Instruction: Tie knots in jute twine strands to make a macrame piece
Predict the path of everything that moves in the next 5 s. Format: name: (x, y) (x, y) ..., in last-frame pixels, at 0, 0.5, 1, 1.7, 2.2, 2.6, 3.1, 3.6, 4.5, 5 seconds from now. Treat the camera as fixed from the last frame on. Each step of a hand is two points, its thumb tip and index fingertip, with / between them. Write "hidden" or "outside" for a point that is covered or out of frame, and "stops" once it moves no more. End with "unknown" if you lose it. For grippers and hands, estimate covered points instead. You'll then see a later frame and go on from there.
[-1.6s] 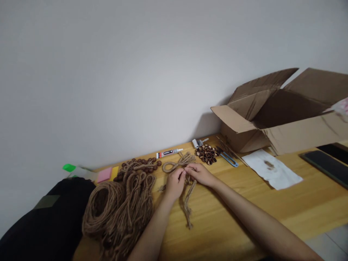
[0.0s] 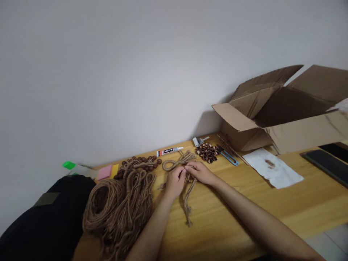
left hand: (184, 170)/(186, 175) (184, 170)/(186, 176) (186, 171)/(187, 173) (190, 174)/(188, 174) (179, 172)/(183, 174) (171, 169)/(177, 169) (156, 159)/(171, 163) (164, 162)/(170, 158) (176, 168)/(177, 160) (182, 170)/(185, 167)

